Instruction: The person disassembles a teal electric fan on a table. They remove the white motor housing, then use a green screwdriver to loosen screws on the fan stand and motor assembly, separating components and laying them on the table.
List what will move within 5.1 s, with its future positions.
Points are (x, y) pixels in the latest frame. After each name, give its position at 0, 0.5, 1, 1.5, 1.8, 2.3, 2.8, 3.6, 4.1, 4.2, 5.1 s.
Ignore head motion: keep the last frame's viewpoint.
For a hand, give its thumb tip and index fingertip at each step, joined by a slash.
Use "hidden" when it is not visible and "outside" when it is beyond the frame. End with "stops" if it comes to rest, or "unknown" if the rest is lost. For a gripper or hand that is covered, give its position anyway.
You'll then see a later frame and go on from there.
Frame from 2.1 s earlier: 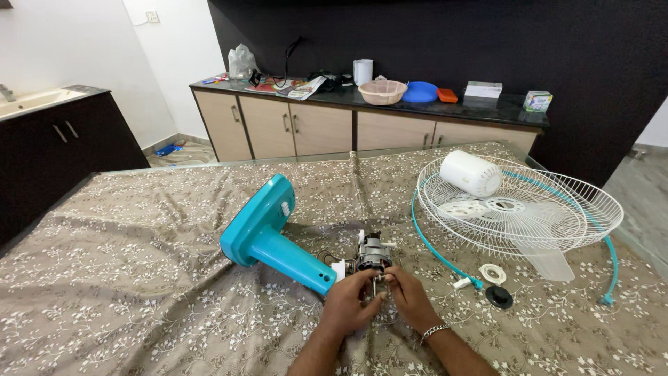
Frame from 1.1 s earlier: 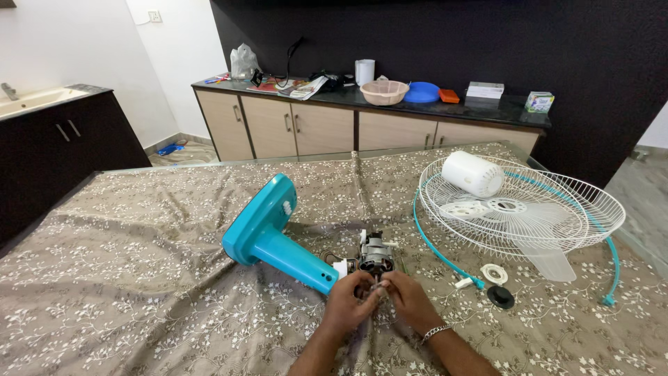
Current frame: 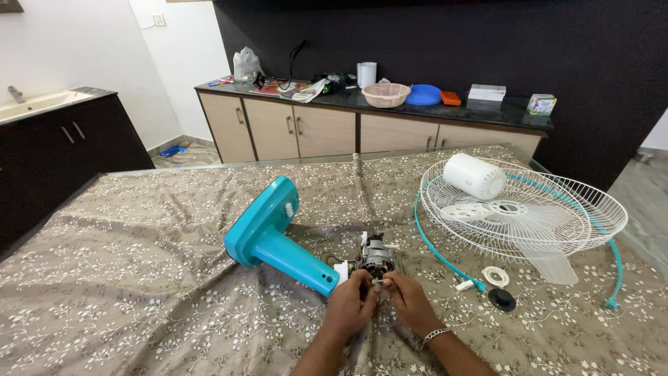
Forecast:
teal fan stand: (272, 239) (272, 239) (272, 239) (272, 239) (272, 239) (272, 239) (272, 239) (272, 239) (272, 239) (270, 238) (240, 231)
left hand: (377, 290)/(370, 282) (375, 286)/(371, 282) (373, 285)/(368, 288) (371, 283)/(365, 289) (372, 284)/(367, 287) (372, 283)/(365, 289) (374, 283)/(369, 281) (372, 288)/(367, 287) (284, 259)/(260, 264) (290, 256)/(264, 258) (255, 272)/(211, 251)
right hand: (386, 280)/(385, 281) (383, 282)/(382, 283) (381, 285)/(381, 283) (384, 286)/(382, 279) (387, 287)/(382, 280) (386, 286)/(381, 279) (434, 253)/(436, 250) (437, 262)/(440, 256) (389, 286)/(391, 271) (385, 297)/(382, 280) (389, 278)/(393, 270)

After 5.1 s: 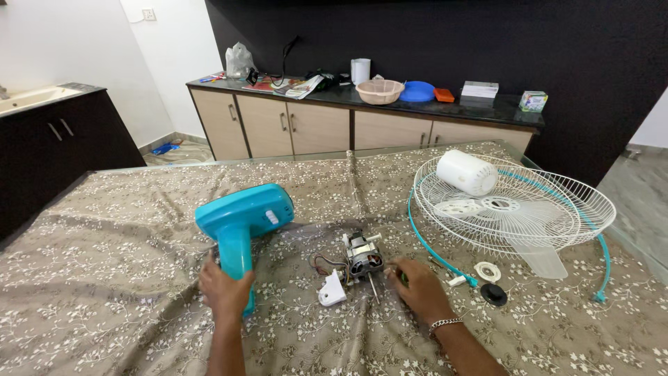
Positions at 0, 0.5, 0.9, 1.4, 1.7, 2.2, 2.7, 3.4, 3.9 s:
left hand: (252, 271)/(208, 250) (342, 299)/(318, 254) (350, 302)/(339, 261) (324, 267)/(311, 247) (349, 274)/(339, 274) (345, 272)/(331, 254) (337, 278)/(325, 256) (337, 289)/(343, 253) (319, 286)/(318, 248)
right hand: (386, 277)/(390, 268) (394, 277)/(402, 269) (403, 276)/(407, 267) (407, 272)/(409, 267) (407, 275)/(409, 265) (390, 276)/(399, 264) (380, 282)/(385, 268) (395, 273)/(405, 262) (404, 276)/(416, 272)

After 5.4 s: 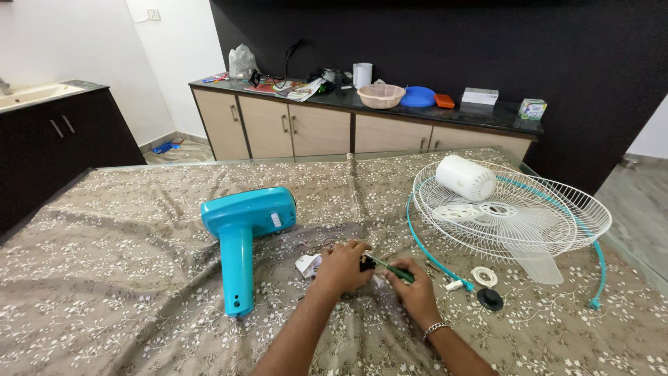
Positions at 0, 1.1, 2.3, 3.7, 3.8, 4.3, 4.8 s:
green screwdriver: (391, 268) (397, 275) (399, 277) (395, 281) (396, 281) (395, 281) (392, 277)
left hand: (371, 274)/(367, 247) (371, 266)/(372, 256) stops
right hand: (387, 273)/(391, 266) (392, 276)/(395, 272) (394, 275)/(400, 278) (390, 280)/(395, 281) (390, 280)/(396, 283) (389, 279)/(398, 284) (392, 281)/(395, 276)

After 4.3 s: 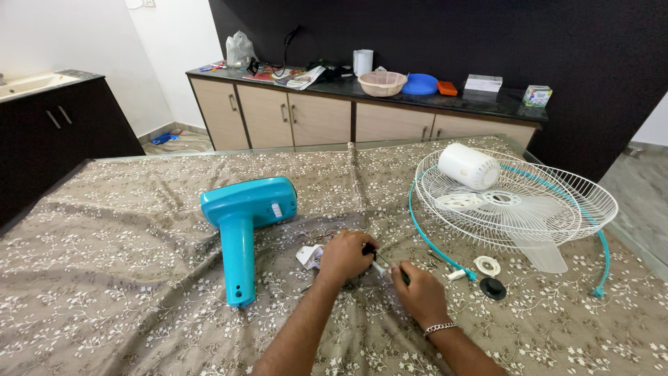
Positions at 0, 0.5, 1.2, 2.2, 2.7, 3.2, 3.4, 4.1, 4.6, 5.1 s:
right hand: (392, 268)/(400, 272) (394, 269)/(397, 265) (381, 282)/(385, 276) (393, 267)/(392, 262) (393, 265)/(392, 259) (394, 266)/(394, 263) (391, 265)/(392, 261) (390, 264)/(389, 254) (394, 266)/(395, 260) (396, 263)/(396, 271)

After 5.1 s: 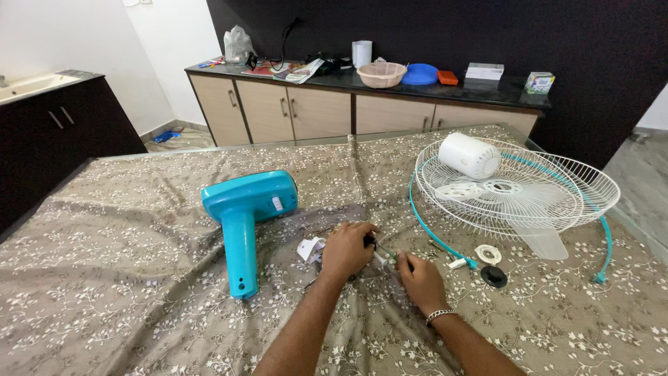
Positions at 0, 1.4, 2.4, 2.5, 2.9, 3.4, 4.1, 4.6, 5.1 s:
right hand: (397, 253)/(398, 262) (397, 256)/(399, 256) (396, 259)/(401, 259) (397, 258)/(401, 259) (397, 256)/(401, 265) (393, 262)/(401, 264) (395, 261)/(400, 264) (395, 261)/(401, 257) (399, 263)/(399, 247)

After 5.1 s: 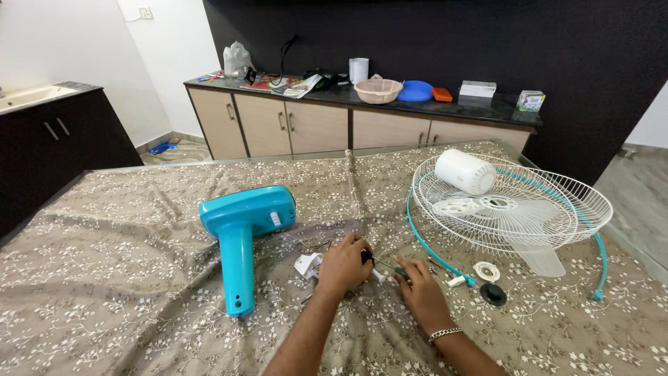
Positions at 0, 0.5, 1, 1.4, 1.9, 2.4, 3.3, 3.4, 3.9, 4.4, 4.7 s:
green screwdriver: (392, 267) (396, 260) (384, 253) (385, 254) (381, 248) (383, 250) (381, 258) (381, 258) (378, 255) (377, 258) (378, 260)
right hand: (395, 278)/(394, 262) (394, 259)/(393, 252) (382, 254)/(385, 250) (384, 254)/(386, 249) (383, 249)/(384, 247) (381, 255)/(385, 251) (371, 260)/(380, 267) (369, 259)/(381, 268) (372, 256)/(377, 259) (376, 262)/(376, 256) (374, 266)/(378, 256)

